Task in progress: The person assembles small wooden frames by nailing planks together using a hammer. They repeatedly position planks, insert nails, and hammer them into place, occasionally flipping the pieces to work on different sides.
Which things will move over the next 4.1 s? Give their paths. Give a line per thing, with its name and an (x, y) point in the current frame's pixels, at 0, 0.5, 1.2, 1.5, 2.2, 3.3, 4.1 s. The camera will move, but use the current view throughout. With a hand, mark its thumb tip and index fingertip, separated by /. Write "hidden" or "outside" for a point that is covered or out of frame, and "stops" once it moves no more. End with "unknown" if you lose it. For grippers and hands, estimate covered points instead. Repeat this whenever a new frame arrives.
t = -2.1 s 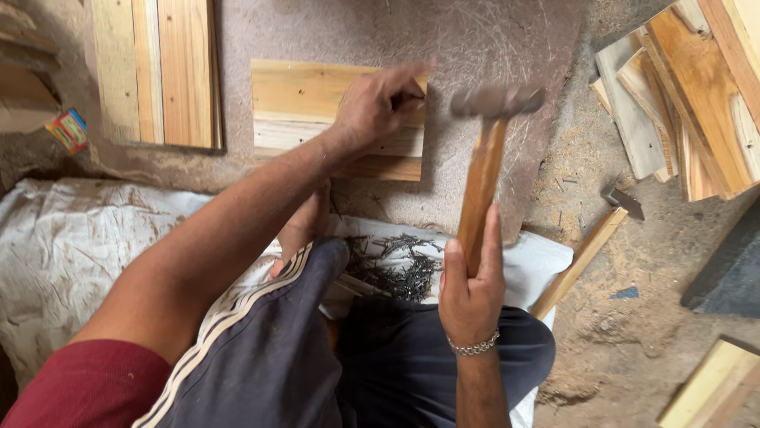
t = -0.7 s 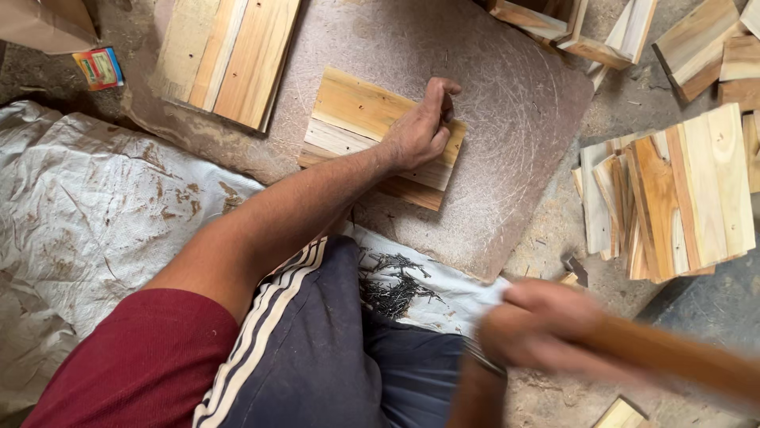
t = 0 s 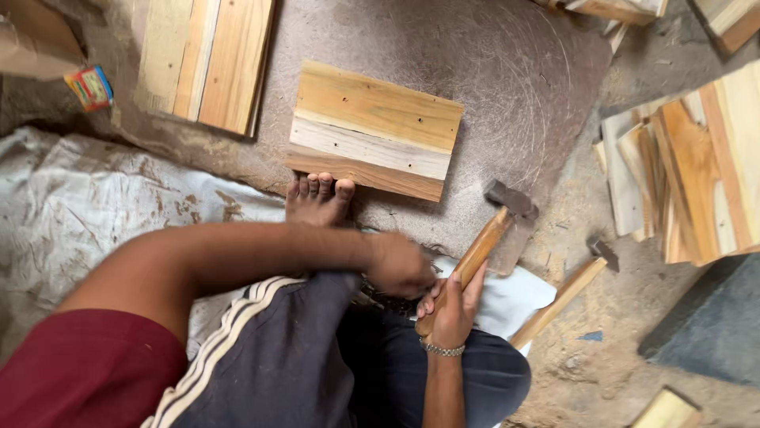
ball-peen hammer with thick wooden handle: (483, 244) (481, 243) (491, 228) (491, 228) (483, 250) (472, 221) (457, 222)
left hand: (416, 285)/(425, 270) (384, 287)/(387, 282) (405, 216)/(415, 206) (443, 164)/(443, 160) (440, 158)/(445, 159) (426, 147)/(449, 89) (431, 136)/(442, 98)
right hand: (455, 275)/(487, 256) (446, 270)/(475, 256) (441, 168)/(446, 160) (456, 202)/(472, 192) (461, 278)/(461, 258) (449, 278)/(482, 252) (433, 281)/(464, 260)

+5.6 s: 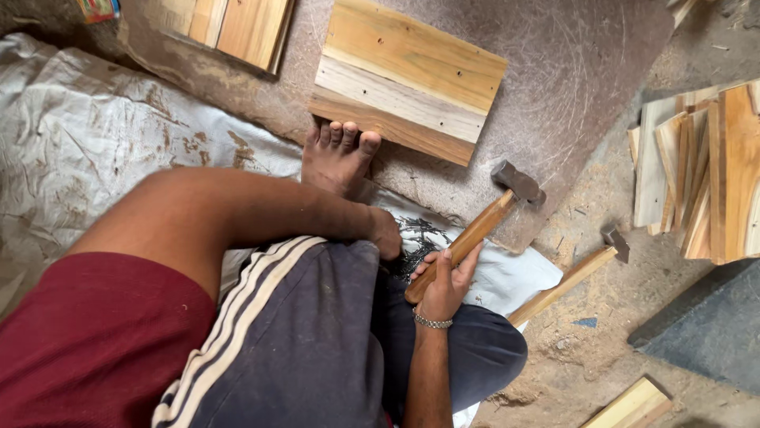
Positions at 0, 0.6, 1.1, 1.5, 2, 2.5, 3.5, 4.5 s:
ball-peen hammer with thick wooden handle: (482, 226) (483, 219) (483, 219) (483, 219) (483, 231) (512, 224) (520, 199) (608, 241)
left hand: (379, 256)/(379, 251) (410, 250)/(415, 246) (445, 135)/(452, 121) (467, 140)/(468, 135) (474, 137)/(487, 129) (475, 145)/(494, 132) (468, 127)/(512, 55) (478, 92)/(499, 54)
right hand: (448, 252)/(481, 238) (468, 233)/(489, 223) (469, 148)/(475, 138) (474, 220)/(493, 208) (454, 257)/(449, 241) (471, 254)/(519, 238) (486, 250)/(529, 225) (542, 298)/(610, 287)

